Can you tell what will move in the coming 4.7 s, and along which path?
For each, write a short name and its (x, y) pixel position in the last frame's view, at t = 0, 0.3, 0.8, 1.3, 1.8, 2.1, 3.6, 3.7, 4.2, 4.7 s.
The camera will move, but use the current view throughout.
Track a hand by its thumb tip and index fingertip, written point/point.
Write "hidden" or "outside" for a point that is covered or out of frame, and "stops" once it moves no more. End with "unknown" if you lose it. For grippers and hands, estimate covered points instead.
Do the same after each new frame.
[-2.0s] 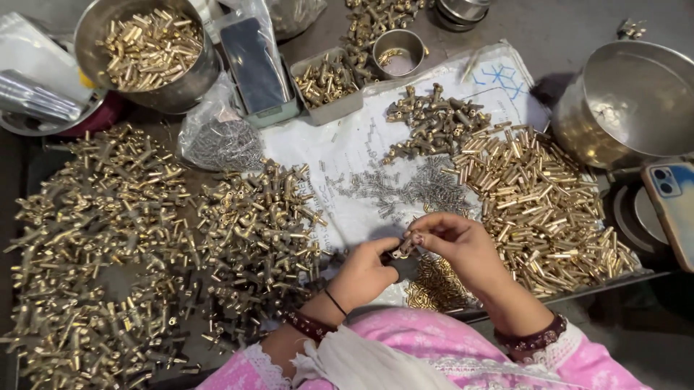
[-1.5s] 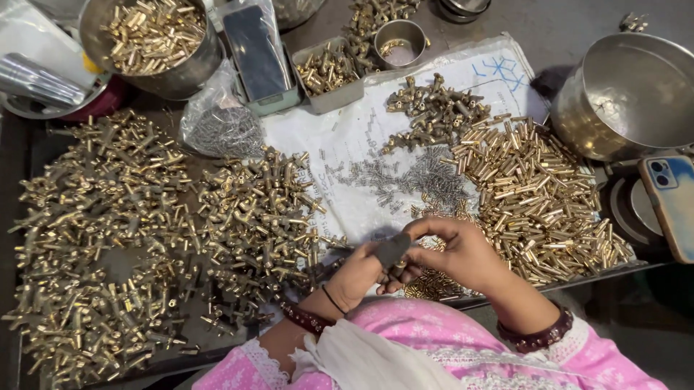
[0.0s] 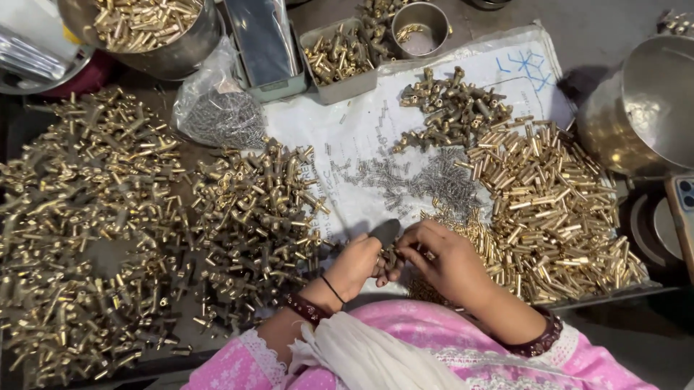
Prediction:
brass valve fitting: hidden hidden (442, 167) (367, 239) (381, 251) (385, 256) (402, 259) (414, 263) (395, 254) (384, 240)
left hand: (382, 242)/(397, 245) (394, 236)/(405, 249) (382, 258)/(393, 237) (381, 249)/(388, 236) (393, 264)/(401, 255) (395, 269)/(404, 258) (407, 284)/(417, 263) (407, 285)/(417, 256) (393, 274)/(411, 257) (398, 252)/(407, 239)
right hand: (403, 253)/(408, 245) (436, 189)/(438, 183) (457, 179)/(464, 171) (403, 229)/(399, 219) (402, 238)/(401, 220) (438, 244)/(436, 235) (451, 253)/(445, 243) (455, 262)/(450, 248) (411, 257)/(407, 248) (468, 164)/(465, 153)

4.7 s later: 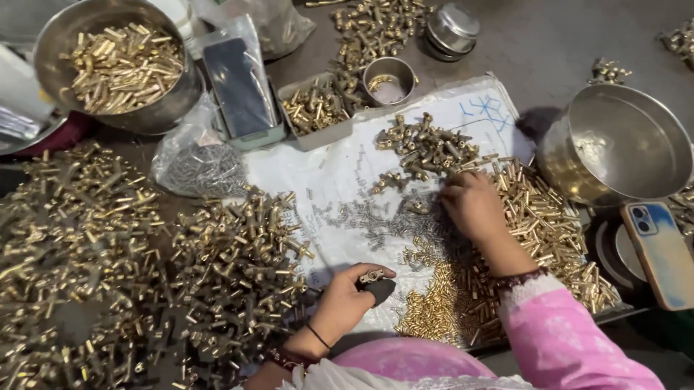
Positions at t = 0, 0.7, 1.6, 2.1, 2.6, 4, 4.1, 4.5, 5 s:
brass valve fitting: (372, 277) (381, 292) (361, 297) (361, 297) (360, 293) hidden hidden hidden hidden
brass valve fitting: hidden hidden hidden hidden hidden (428, 205) (410, 226) (339, 269) (354, 276)
left hand: (387, 289)/(394, 275) (396, 302)/(402, 287) (363, 272)/(378, 292) (358, 272)/(374, 298) (358, 265)/(375, 286) (368, 275)/(382, 277) (369, 280)/(380, 262) (348, 281)/(356, 264) (360, 292)/(366, 273)
right hand: (444, 198)/(441, 188) (416, 248)/(406, 236) (417, 291)/(411, 279) (407, 284)/(410, 271) (389, 298)/(375, 286) (426, 209)/(427, 198) (423, 232)/(420, 223) (381, 290)/(375, 274) (378, 272)/(377, 258)

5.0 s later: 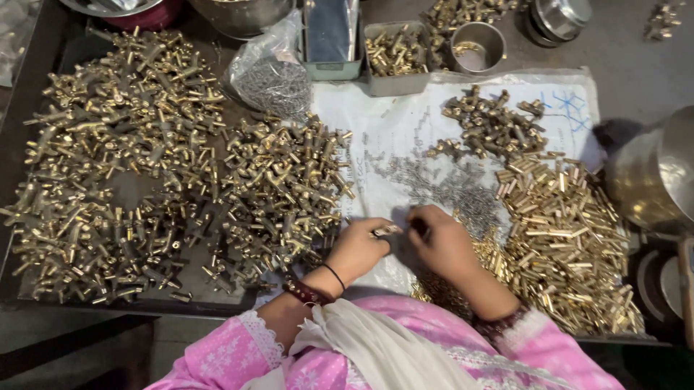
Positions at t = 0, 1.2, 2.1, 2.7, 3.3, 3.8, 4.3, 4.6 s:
brass valve fitting: (385, 230) (396, 239) (394, 246) (393, 264) (388, 263) (380, 251) (382, 249) (386, 258)
left hand: (387, 246)/(397, 231) (406, 250)/(412, 242) (399, 261)/(408, 250) (405, 247)/(409, 260) (399, 235)/(406, 262) (380, 222)/(393, 239) (383, 226)/(394, 238) (391, 237)/(400, 252)
right hand: (411, 231)/(413, 217) (496, 174)/(502, 162) (425, 246)/(418, 235) (412, 256)/(405, 242) (438, 253)/(437, 242) (407, 252)/(402, 240) (398, 247)/(398, 237) (401, 260)/(404, 253)

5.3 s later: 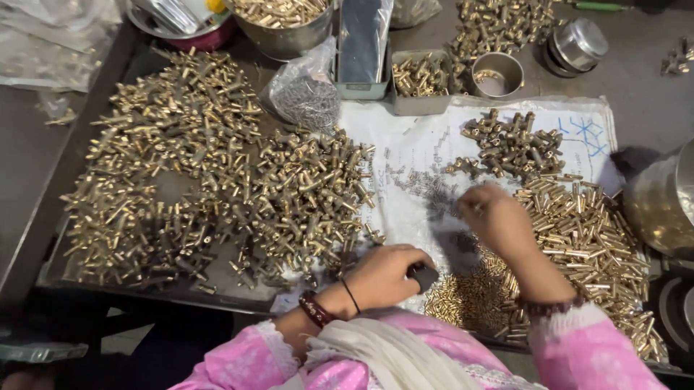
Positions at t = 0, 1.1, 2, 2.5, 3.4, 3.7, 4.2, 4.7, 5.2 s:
brass valve fitting: hidden (399, 257) (408, 257) (405, 254) (417, 262) (407, 279) (394, 252) (401, 259) (401, 265)
left hand: (421, 275)/(430, 264) (405, 269)/(415, 256) (408, 271)/(420, 259) (406, 267)/(424, 254) (420, 281)/(435, 267) (421, 272)/(426, 275) (399, 232)/(406, 259) (399, 225)/(410, 264) (403, 240)/(414, 260)
right hand: (461, 209)/(461, 204) (454, 235)/(451, 227) (425, 260)/(424, 252) (520, 208)/(524, 192) (445, 249)/(443, 231) (426, 270)/(425, 241) (455, 272)/(458, 263) (444, 264)/(443, 255) (416, 266)/(418, 255)

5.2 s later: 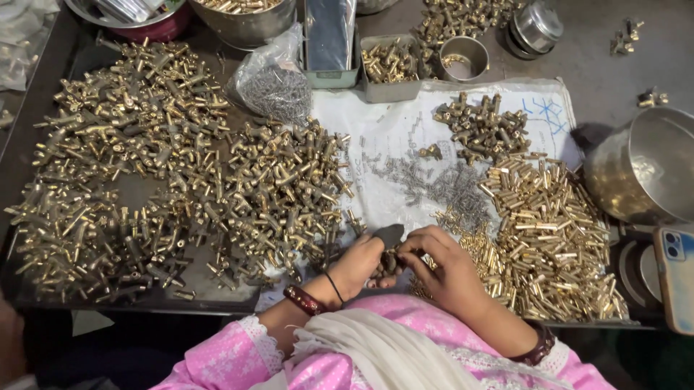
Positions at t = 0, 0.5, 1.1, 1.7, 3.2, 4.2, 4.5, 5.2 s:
brass valve fitting: hidden (468, 143) (397, 247) (389, 253) (392, 243) (399, 273) (386, 253) (380, 260)
left hand: (390, 236)/(402, 254) (397, 224)/(394, 252) (396, 261)/(402, 251) (387, 269)/(397, 264) (392, 263)/(413, 251) (403, 263)/(411, 268) (389, 234)/(396, 251) (388, 240)/(391, 260)
right hand: (406, 259)/(408, 249) (468, 158)/(469, 147) (426, 239)/(426, 231) (496, 222)/(494, 214) (508, 182)/(517, 178) (416, 266)/(408, 250) (449, 250)/(444, 242) (435, 265)/(438, 258)

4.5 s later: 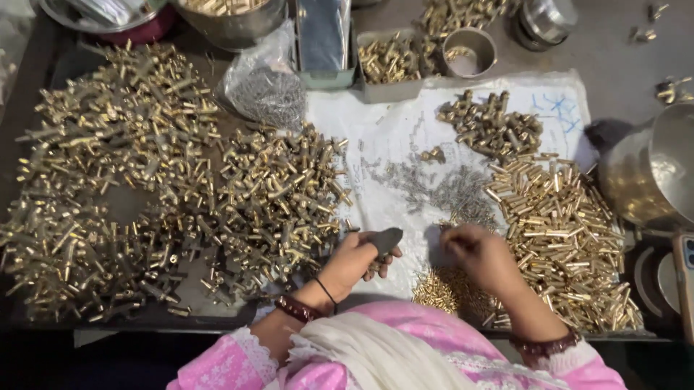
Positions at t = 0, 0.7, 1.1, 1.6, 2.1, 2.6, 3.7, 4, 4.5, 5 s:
brass valve fitting: hidden hidden hidden hidden hidden (460, 161) (387, 246) (389, 242) (388, 244) (407, 275)
left hand: (386, 235)/(395, 253) (385, 242)/(390, 262) (380, 230)/(396, 255) (384, 225)/(394, 240) (391, 253)/(397, 265) (393, 253)/(401, 255) (398, 262)/(396, 244) (395, 255)/(398, 244) (396, 259)/(405, 249) (407, 292)/(411, 266)
right hand: (449, 248)/(444, 241) (435, 265)/(438, 257) (404, 259)/(398, 247) (399, 249)/(401, 238) (454, 224)/(453, 219) (456, 164)/(456, 155) (426, 183)/(425, 172) (428, 155)/(426, 147) (431, 243)/(429, 230) (431, 280)/(426, 268)

